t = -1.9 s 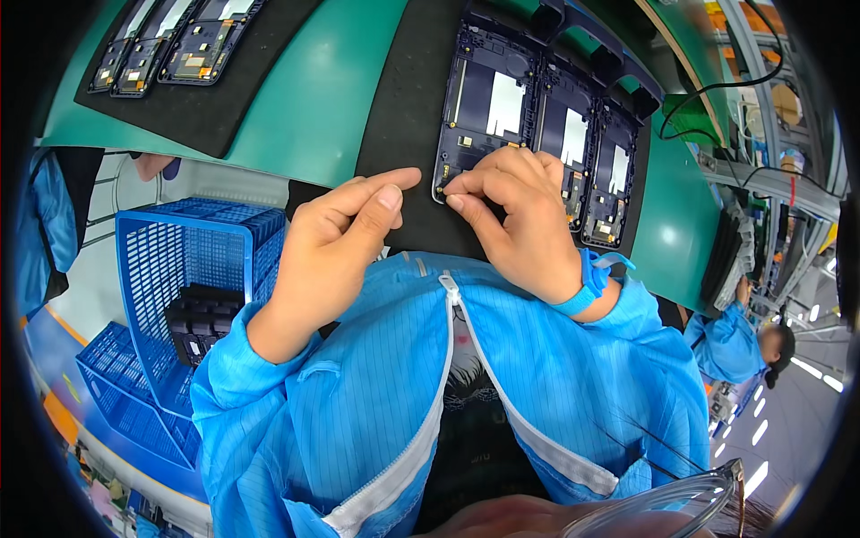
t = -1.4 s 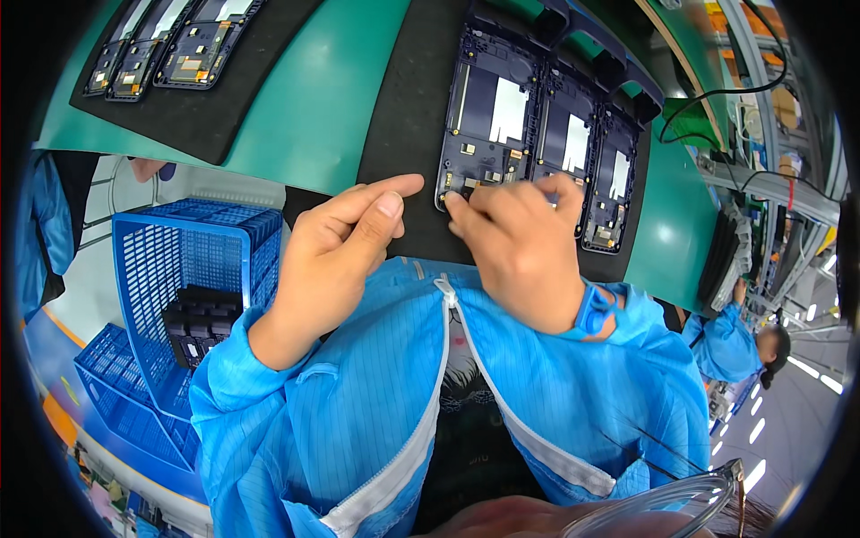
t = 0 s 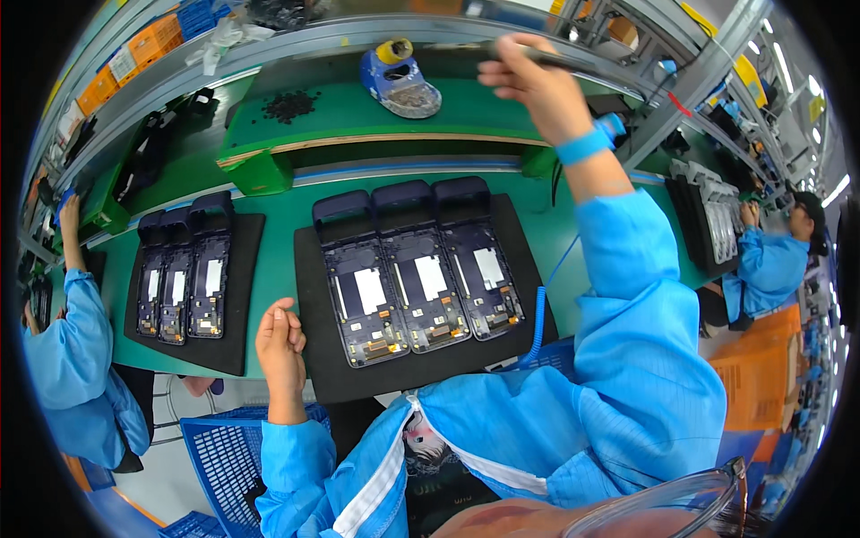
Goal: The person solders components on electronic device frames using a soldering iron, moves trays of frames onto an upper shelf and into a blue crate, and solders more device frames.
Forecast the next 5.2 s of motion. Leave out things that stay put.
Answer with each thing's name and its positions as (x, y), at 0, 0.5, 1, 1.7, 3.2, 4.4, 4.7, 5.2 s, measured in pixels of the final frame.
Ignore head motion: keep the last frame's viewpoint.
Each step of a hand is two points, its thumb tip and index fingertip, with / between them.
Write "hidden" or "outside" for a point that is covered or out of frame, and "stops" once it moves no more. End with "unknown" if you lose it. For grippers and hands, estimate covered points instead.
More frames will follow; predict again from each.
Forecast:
soldering iron: (527, 55) (571, 254) (532, 239) (524, 243) (482, 238) (461, 238) (442, 237) (388, 247)
right hand: (513, 40)/(503, 46) (565, 237)/(555, 243) (509, 221)/(509, 229) (501, 231)/(504, 231) (478, 224)/(478, 228) (441, 230)/(448, 229) (429, 231)/(434, 228) (369, 244)/(375, 239)

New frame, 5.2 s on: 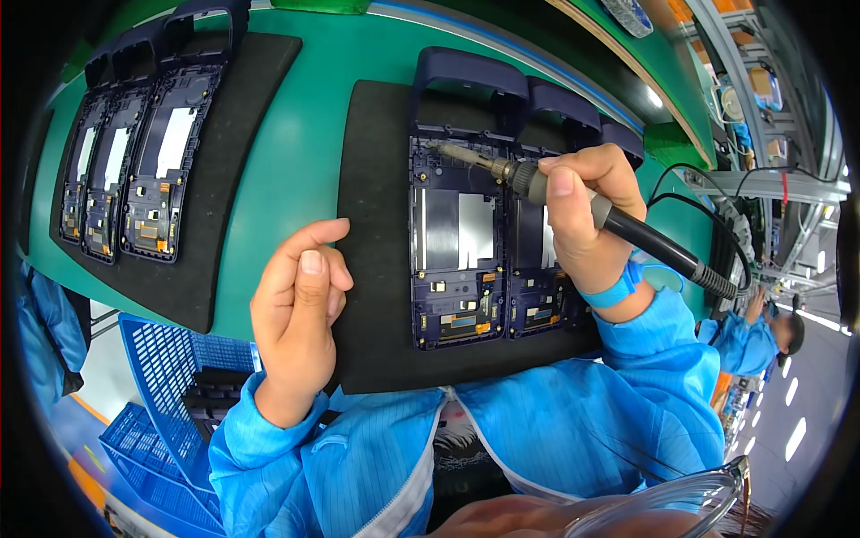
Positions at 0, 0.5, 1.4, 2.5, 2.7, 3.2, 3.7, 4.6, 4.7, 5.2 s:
soldering iron: (580, 203) (585, 202) (785, 301) (755, 344) (757, 324) (816, 339) (591, 363) (353, 188) (341, 180) (480, 202)
black foam tray with three device frames: (477, 235) (477, 235) (512, 235) (532, 227) stops
black foam tray with three device frames: (161, 161) (161, 161) (161, 161) (146, 163) (153, 164) (166, 166) (274, 202) (286, 235) stops
right hand: (545, 179)/(553, 174) (547, 182)/(554, 174) (795, 287)/(783, 279) (758, 340)/(773, 310) (771, 318)/(765, 297) (833, 329)/(826, 312) (640, 292)/(606, 291) (411, 159)/(422, 167) (405, 155)/(418, 163) (575, 165)/(542, 179)

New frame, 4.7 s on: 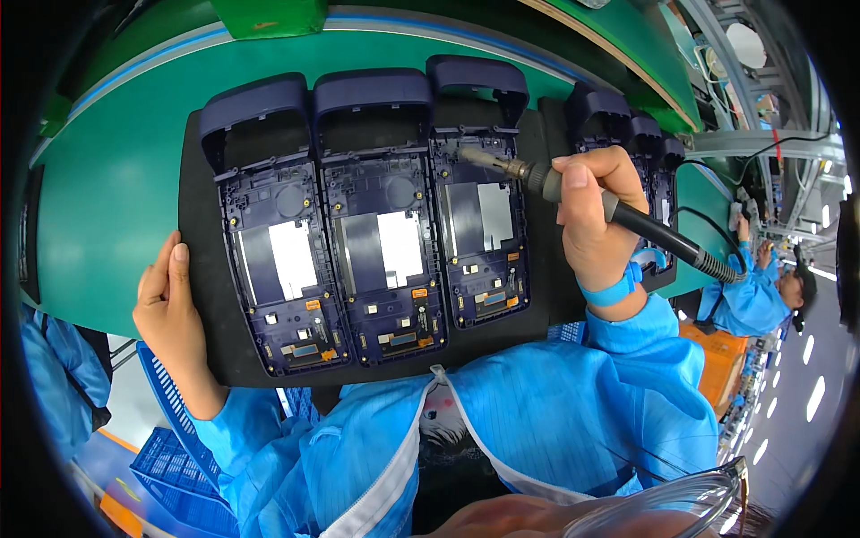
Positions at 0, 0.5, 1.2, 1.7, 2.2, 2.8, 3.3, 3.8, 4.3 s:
soldering iron: (591, 198) (650, 209) (723, 229) (732, 240) (723, 232) (765, 140) outside outside outside
black foam tray with three device frames: (374, 245) (376, 248) (355, 254) (364, 253) (274, 286) (264, 279) (267, 287) (276, 265) (282, 259)
left hand: (180, 247)/(172, 235) (181, 251)/(177, 236) (230, 351)/(295, 367) (233, 351)/(293, 364) (171, 401)/(210, 370) (297, 391)/(284, 362) (302, 391)/(292, 368) (173, 436)/(199, 403) (136, 351)/(172, 358)
right hand: (566, 167)/(567, 172) (688, 179)/(662, 187) (758, 230)/(741, 220) (760, 242)/(742, 231) (748, 229)/(731, 220) (779, 119)/(763, 113) outside outside (497, 361)/(476, 329)

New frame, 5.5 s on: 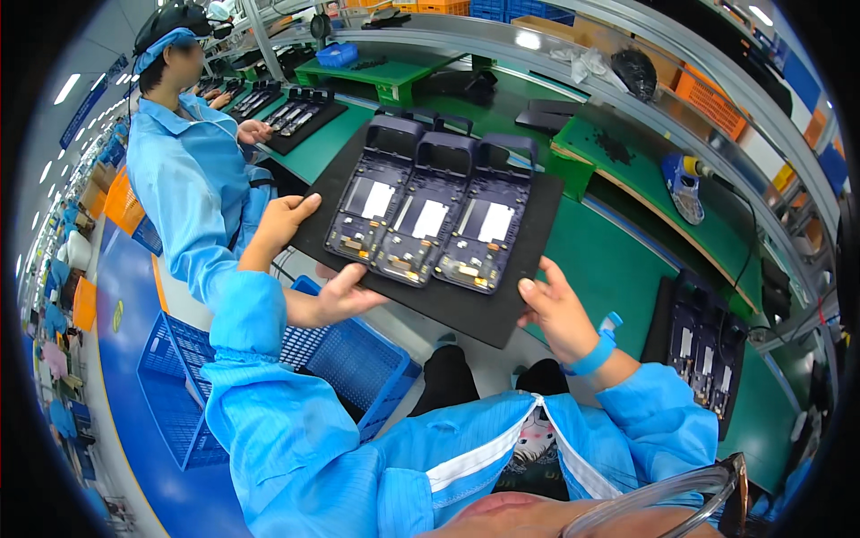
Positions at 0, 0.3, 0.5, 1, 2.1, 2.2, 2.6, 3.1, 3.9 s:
soldering iron: (709, 172) (709, 172) (709, 172) (709, 172) (709, 172) (709, 172) (709, 172) (709, 172) (729, 264)
black foam tray with three device frames: (427, 222) (360, 160) (329, 131) (297, 119) hidden hidden hidden hidden hidden
black foam tray with three device frames: (304, 118) (304, 118) (304, 118) (421, 164) (557, 300) (556, 299) (558, 297) (549, 299) (548, 305)
left hand: (318, 197)/(319, 213) (267, 159)/(257, 172) (225, 125)/(222, 132) (339, 154)/(337, 165) (440, 259)/(441, 264) (441, 260)/(442, 266) (468, 253)/(451, 264) (468, 249)/(450, 264) (470, 249)/(459, 262)
right hand: (525, 281)/(532, 258) (424, 169)/(433, 157) (388, 132)/(384, 138) (452, 232)/(457, 207) (599, 409)/(609, 385) (599, 408)/(610, 382) (607, 387)/(615, 366) (730, 228)/(715, 222) (747, 249)/(732, 252)

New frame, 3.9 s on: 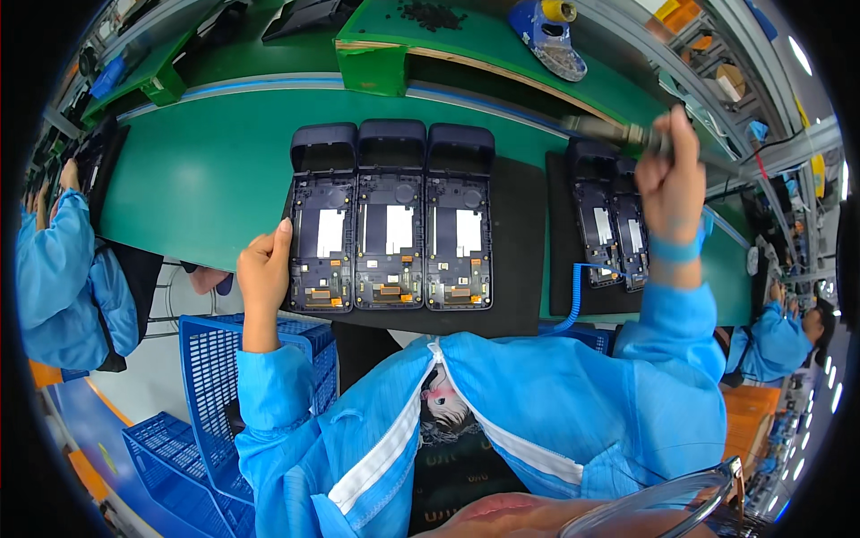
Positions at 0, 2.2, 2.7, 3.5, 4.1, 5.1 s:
soldering iron: (658, 141) (511, 195) (451, 183) (418, 179) (414, 180) (317, 182)
left hand: (288, 225)/(287, 241) (277, 216)/(282, 217) (283, 214)/(288, 215) (286, 216)/(288, 219) (285, 216)/(287, 218) (292, 216)/(291, 230)
right hand: (681, 118)/(655, 121) (503, 188)/(511, 191) (449, 182)/(453, 176) (424, 177)/(427, 173) (422, 182)/(425, 175) (341, 173)/(342, 166)

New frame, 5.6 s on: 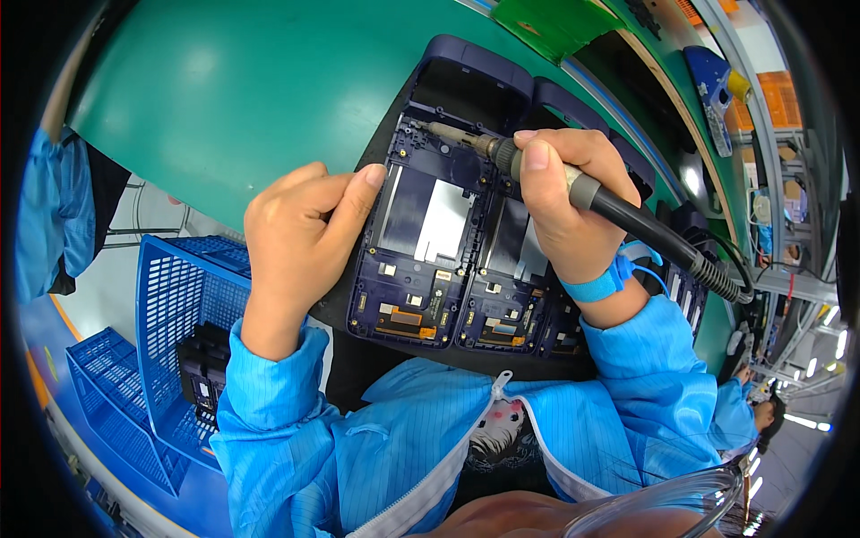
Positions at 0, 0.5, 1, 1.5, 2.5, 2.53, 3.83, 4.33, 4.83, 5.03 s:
soldering iron: (571, 184) (573, 191) (764, 222) (788, 155) (770, 111) stops
black foam tray with three device frames: (480, 239) (480, 239) (480, 239) (480, 239) (510, 217) (509, 216) (620, 339) (642, 303) (622, 297) (624, 299)
left hand: (377, 173)/(358, 198) (379, 175)/(360, 197) (370, 173)/(350, 194) (294, 226)/(304, 227) (323, 234)/(306, 274) (327, 231)/(309, 273) (551, 383)/(532, 375) (619, 366)/(591, 375) (605, 308)/(575, 320) (608, 310)/(591, 331)
right hand: (522, 155)/(527, 145) (521, 161)/(527, 150) (770, 189)/(758, 187) (787, 125)/(775, 129) (626, 336)/(622, 304) (628, 331)/(621, 302) (690, 402)/(696, 379) (699, 344)/(700, 326) (685, 334)/(686, 326) (684, 338)/(683, 330)

